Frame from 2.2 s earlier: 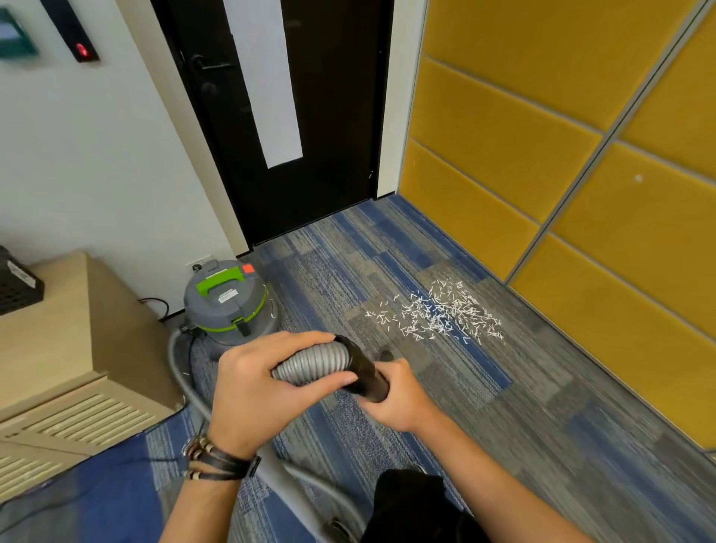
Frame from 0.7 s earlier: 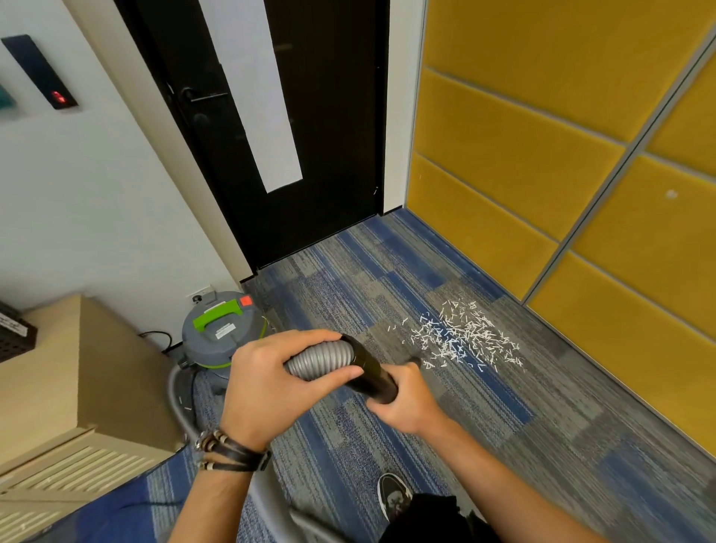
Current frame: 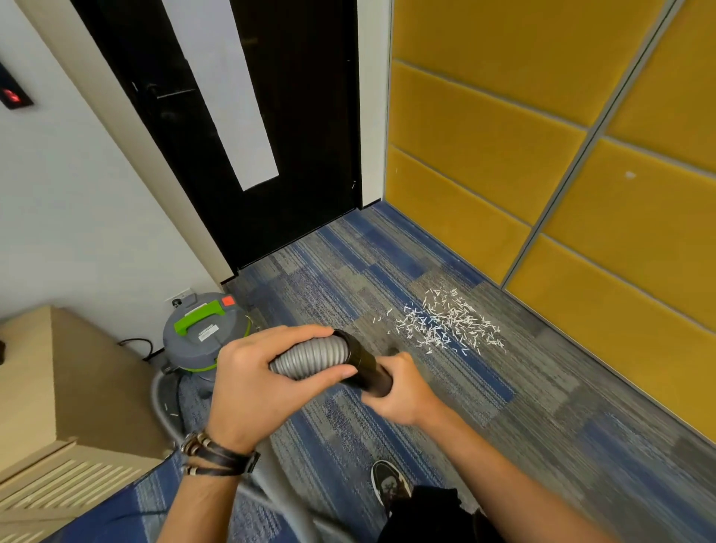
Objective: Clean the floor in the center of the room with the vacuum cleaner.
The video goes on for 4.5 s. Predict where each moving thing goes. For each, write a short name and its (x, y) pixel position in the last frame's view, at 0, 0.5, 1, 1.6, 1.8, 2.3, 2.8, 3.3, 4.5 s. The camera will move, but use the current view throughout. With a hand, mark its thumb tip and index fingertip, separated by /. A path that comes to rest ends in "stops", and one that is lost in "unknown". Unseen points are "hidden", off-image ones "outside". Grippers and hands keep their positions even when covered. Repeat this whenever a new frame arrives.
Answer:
gray vacuum hose with black handle and wand: (362, 360) (353, 342) (348, 328) (371, 307) (377, 294) (376, 293) (370, 292) (392, 294) (385, 359)
left hand: (348, 365)/(328, 329) (340, 345)/(321, 315) (331, 321)/(313, 297) (362, 296)/(342, 277) (370, 284)/(350, 265) (373, 278)/(353, 255) (361, 283)/(342, 262) (386, 283)/(370, 266) (376, 359)/(361, 329)
right hand: (364, 391)/(371, 390) (356, 372)/(360, 369) (358, 359)/(361, 356) (376, 338)/(379, 333) (382, 324)/(384, 318) (372, 330)/(378, 324) (369, 325)/(374, 320) (390, 324)/(390, 318) (381, 384)/(384, 383)

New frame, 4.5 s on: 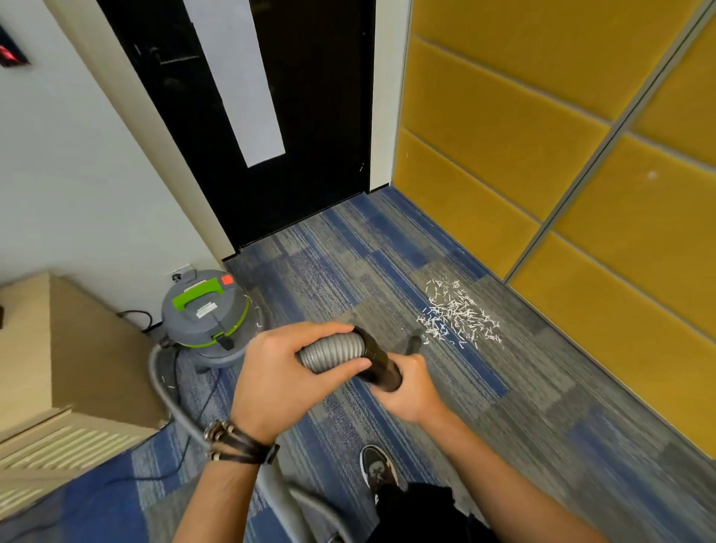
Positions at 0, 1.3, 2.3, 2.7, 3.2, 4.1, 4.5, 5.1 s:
gray vacuum hose with black handle and wand: (377, 358) (401, 345) (422, 338) (421, 346) (413, 324) (437, 316) (446, 332) (440, 368)
left hand: (366, 361)/(353, 328) (391, 345)/(377, 313) (414, 335)/(399, 297) (417, 345)/(406, 314) (404, 321)/(392, 295) (438, 313)/(428, 284) (448, 324)/(434, 297) (437, 363)/(421, 336)
right hand: (372, 380)/(375, 380) (399, 370)/(403, 371) (408, 366)/(419, 368) (408, 365)/(416, 368) (408, 348)/(411, 349) (421, 339)/(428, 340) (431, 355)/(437, 352) (431, 391)/(439, 391)

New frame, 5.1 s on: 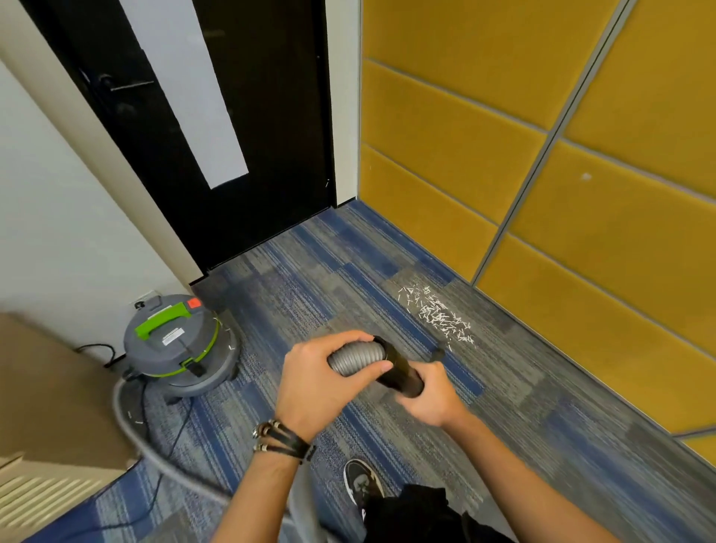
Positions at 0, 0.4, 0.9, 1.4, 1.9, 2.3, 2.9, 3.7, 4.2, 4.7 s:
gray vacuum hose with black handle and wand: (398, 367) (398, 402) (402, 335) (462, 280) (467, 292) (451, 318) (459, 361) (493, 332) (460, 314) (432, 324)
left hand: (390, 361)/(375, 338) (383, 416)/(365, 377) (393, 328)/(375, 306) (468, 266)/(448, 244) (475, 281)/(453, 258) (459, 312)/(436, 284) (475, 357)/(445, 319) (501, 323)/(482, 298) (469, 303)/(449, 280) (449, 304)/(424, 274)
right hand: (396, 392)/(402, 391) (400, 426)/(403, 425) (402, 365)/(403, 358) (451, 318)/(459, 310) (449, 323)/(457, 314) (439, 347)/(448, 343) (442, 397)/(456, 397) (482, 361)/(485, 360) (451, 345)/(461, 341) (420, 369)/(441, 370)

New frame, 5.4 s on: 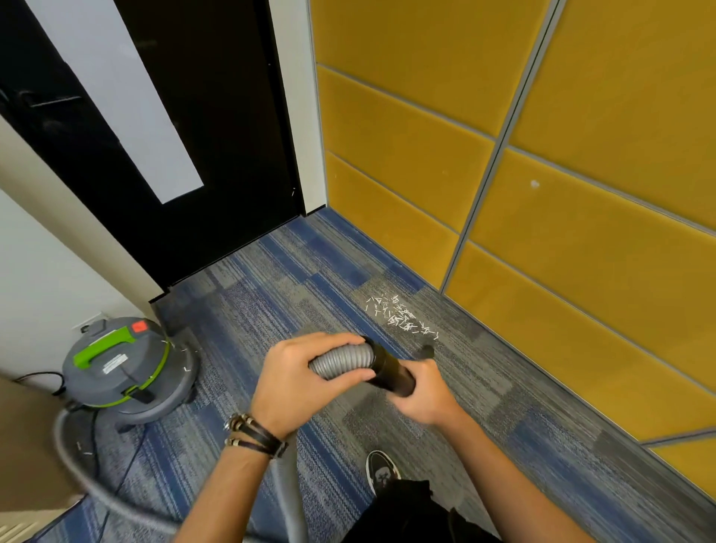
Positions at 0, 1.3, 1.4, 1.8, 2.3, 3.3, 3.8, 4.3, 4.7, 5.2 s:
gray vacuum hose with black handle and wand: (388, 367) (420, 308) (413, 306) (382, 283) (366, 257) (377, 253) (374, 257) (376, 259) (370, 249) (381, 252)
left hand: (372, 371)/(363, 337) (409, 293)/(397, 267) (400, 290)/(390, 264) (374, 273)/(362, 248) (355, 243)/(341, 220) (374, 240)/(360, 220) (368, 247)/(355, 229) (369, 246)/(356, 227) (362, 237)/(348, 220) (376, 237)/(363, 216)
right hand: (387, 389)/(392, 387) (412, 342)/(419, 336) (410, 343)/(415, 338) (380, 316)/(386, 306) (362, 294)/(362, 280) (367, 285)/(375, 275) (366, 287)/(372, 278) (373, 291)/(379, 282) (366, 281)/(370, 269) (373, 290)/(382, 278)

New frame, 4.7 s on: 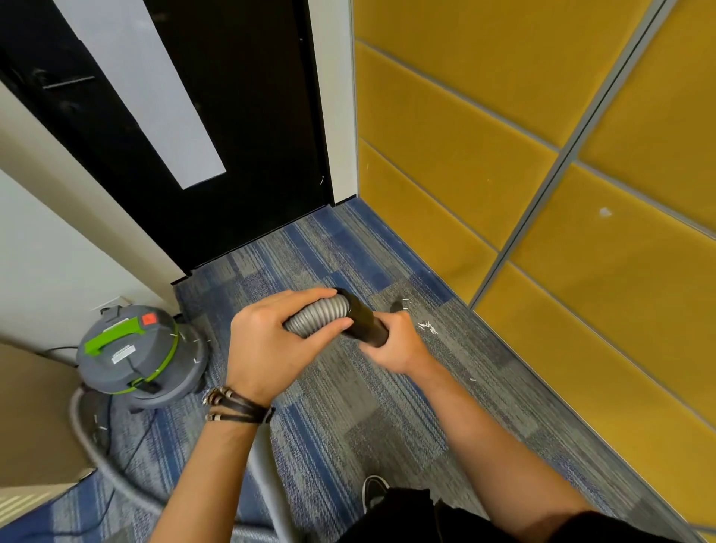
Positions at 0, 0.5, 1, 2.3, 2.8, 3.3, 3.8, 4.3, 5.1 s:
gray vacuum hose with black handle and wand: (364, 318) (376, 327) (369, 390) (365, 420) (379, 505) outside (60, 487) (67, 329) outside
left hand: (346, 320)/(332, 290) (361, 327)/(348, 293) (342, 407)/(330, 362) (342, 445)/(332, 403) outside/(340, 485) outside outside outside outside
right hand: (363, 342)/(366, 335) (370, 355)/(378, 350) (367, 406)/(372, 408) (367, 427)/(368, 428) (379, 505)/(384, 515) outside (90, 492)/(76, 495) (86, 376)/(76, 359) outside

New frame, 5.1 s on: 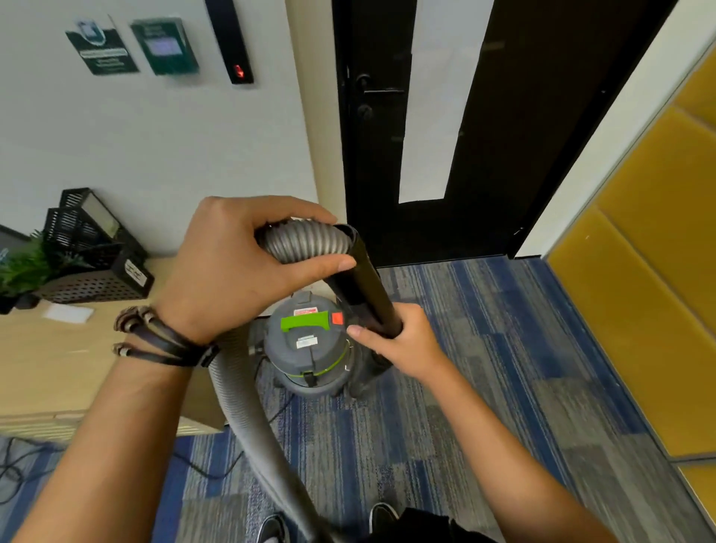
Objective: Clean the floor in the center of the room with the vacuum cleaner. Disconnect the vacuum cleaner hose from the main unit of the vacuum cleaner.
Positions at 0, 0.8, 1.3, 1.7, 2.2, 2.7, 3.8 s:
gray vacuum hose with black handle and wand: (365, 283) (196, 338) (212, 354) (161, 284) (206, 274) (283, 267) (311, 305)
left hand: (352, 256)/(333, 221) (137, 331)/(154, 290) (157, 342)/(180, 298) (54, 245)/(73, 197) (149, 279)/(164, 239) (263, 264)/(259, 253) (291, 305)/(285, 301)
right hand: (346, 331)/(376, 340) (204, 358)/(216, 375) (208, 379)/(239, 392) (173, 335)/(223, 352) (242, 297)/(263, 306) (298, 281)/(313, 290) (332, 312)/(332, 299)

